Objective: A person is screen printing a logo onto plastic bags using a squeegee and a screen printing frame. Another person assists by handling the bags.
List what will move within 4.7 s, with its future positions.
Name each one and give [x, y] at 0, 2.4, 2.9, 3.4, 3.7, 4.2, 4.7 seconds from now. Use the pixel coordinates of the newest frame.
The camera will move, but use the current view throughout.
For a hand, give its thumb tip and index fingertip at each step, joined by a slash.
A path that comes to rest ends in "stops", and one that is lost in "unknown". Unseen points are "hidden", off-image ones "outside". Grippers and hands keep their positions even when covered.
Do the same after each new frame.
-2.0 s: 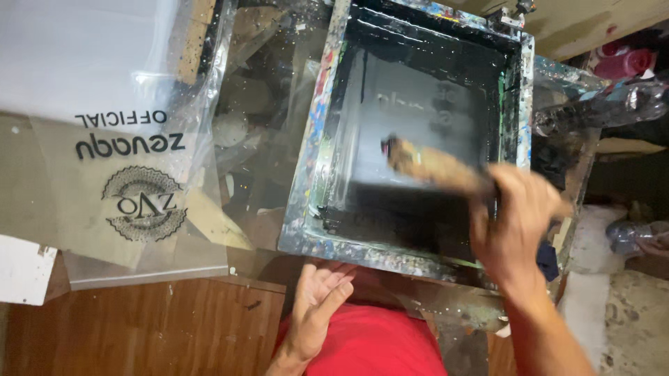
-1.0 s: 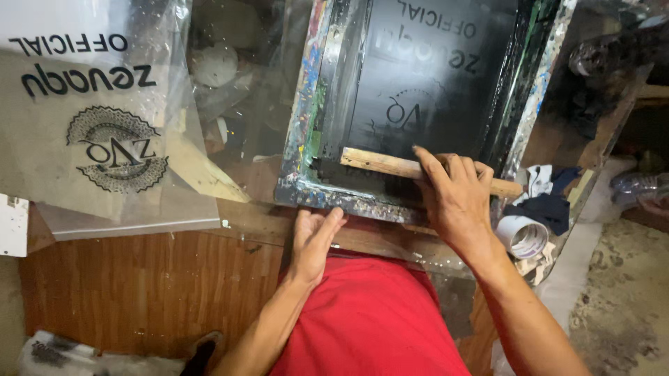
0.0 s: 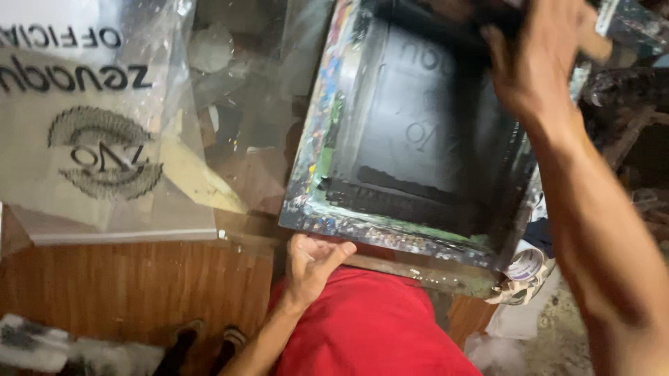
wooden squeegee: [523, 21] hidden hidden hidden [472, 216] [430, 173] [559, 1]
paint-stained screen printing frame: [439, 110] hidden hidden hidden [452, 105] [436, 93] [432, 95]
left hand: [352, 248]/[327, 269] outside outside [257, 269]/[242, 212] [338, 249]/[331, 225] [331, 226]/[327, 223] [336, 231]/[313, 252]

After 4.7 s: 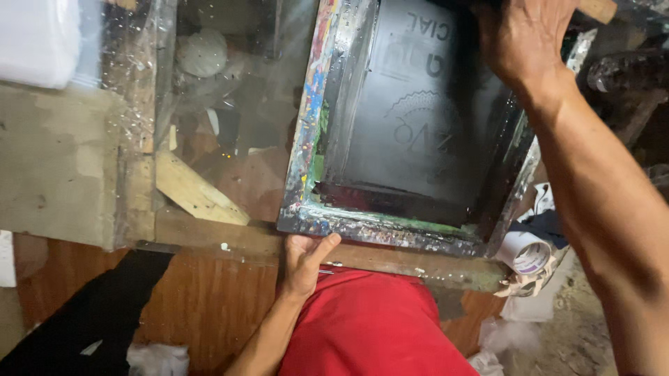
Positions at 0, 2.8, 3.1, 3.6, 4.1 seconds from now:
wooden squeegee: [554, 4] hidden [620, 293] [535, 45] [486, 27]
paint-stained screen printing frame: [429, 104] [534, 79] [526, 148] [439, 93] [437, 97]
clear plastic logo bag: hidden [258, 137] [199, 187] [76, 302] hidden
left hand: [339, 244]/[318, 266] [161, 233]/[142, 226] [223, 281]/[158, 263] [338, 257]/[318, 262] [338, 254]/[321, 266]
right hand: [481, 24]/outside outside [644, 360]/outside [520, 69]/[534, 38] [470, 57]/[469, 9]

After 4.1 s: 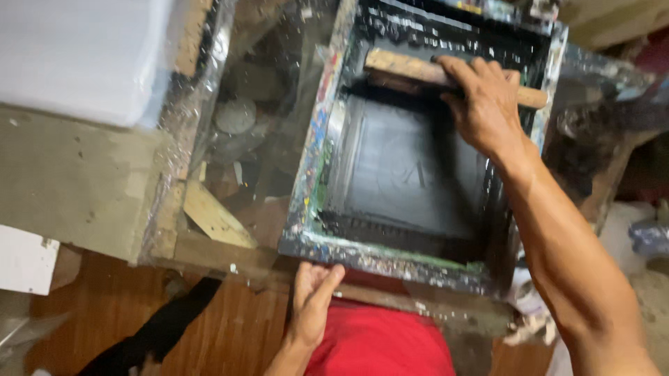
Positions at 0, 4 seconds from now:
left hand: [338, 276]/[322, 286] [148, 273]/[128, 263]

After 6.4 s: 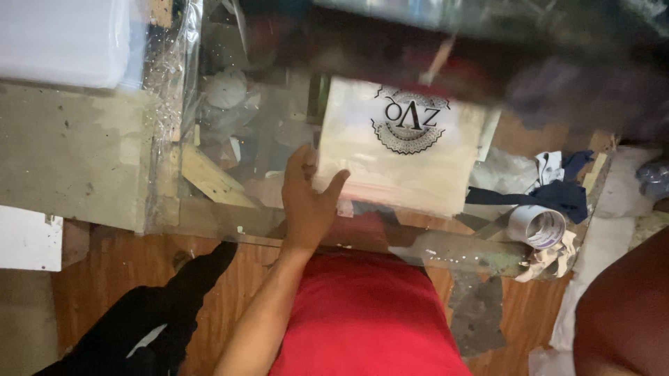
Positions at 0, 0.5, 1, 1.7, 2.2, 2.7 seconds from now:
wooden squeegee: [508, 108] [560, 91] [622, 71] outside [458, 9] [434, 163]
paint-stained screen printing frame: [435, 73] [445, 59] [457, 43] [432, 74] [424, 82] [420, 89]
clear plastic logo bag: [402, 131] [359, 121] [171, 129] [170, 137] [170, 137] hidden
left hand: [346, 178]/[309, 154] [274, 169]/[272, 171] [81, 221]/[9, 235] [355, 237]/[339, 230] [352, 231]/[336, 238] [346, 210]/[337, 205]

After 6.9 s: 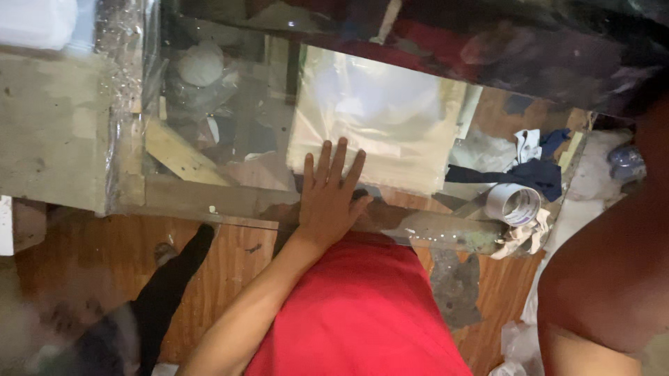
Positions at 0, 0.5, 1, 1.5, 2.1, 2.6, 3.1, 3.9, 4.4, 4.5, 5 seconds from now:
wooden squeegee: hidden hidden [547, 27] [424, 133] [428, 42] [408, 112] hidden hidden hidden hidden outside
paint-stained screen printing frame: hidden hidden [400, 69] [400, 55] [397, 60] [395, 56] [393, 63] hidden hidden hidden [428, 21]
clear plastic logo bag: [376, 115] [375, 125] [368, 168] hidden hidden hidden hidden [372, 106] [380, 93] [379, 92] [216, 96]
left hand: [373, 203]/[365, 158] [377, 203]/[370, 159] [390, 251]/[353, 168] [322, 233]/[302, 210] [318, 203]/[299, 207] [320, 195]/[304, 181] [319, 205]/[306, 224] [317, 160]/[282, 133] [302, 140]/[300, 140] [295, 146]/[292, 144] [144, 214]/[111, 217]

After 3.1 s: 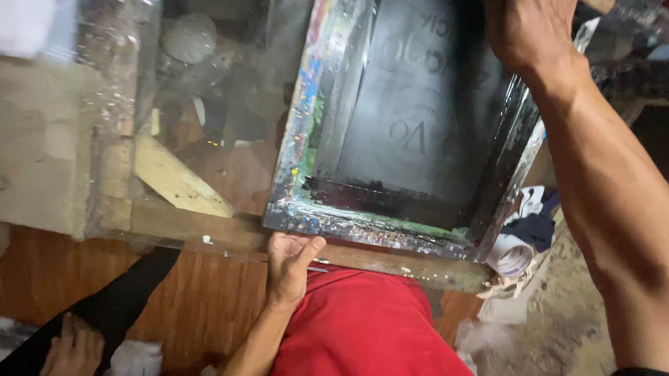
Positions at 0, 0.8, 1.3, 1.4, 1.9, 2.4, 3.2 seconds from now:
wooden squeegee: hidden hidden hidden hidden outside [492, 191] [448, 147]
paint-stained screen printing frame: [420, 104] hidden hidden hidden [509, 149] [447, 111] [428, 108]
clear plastic logo bag: hidden [397, 161] [409, 150] [408, 149] [221, 120] [175, 187] [175, 187]
left hand: [322, 244]/[306, 264] [334, 218]/[297, 183] [320, 196]/[318, 197] [312, 203]/[310, 201] [131, 258]/[92, 265] [343, 282]/[313, 267] [331, 249]/[310, 233]

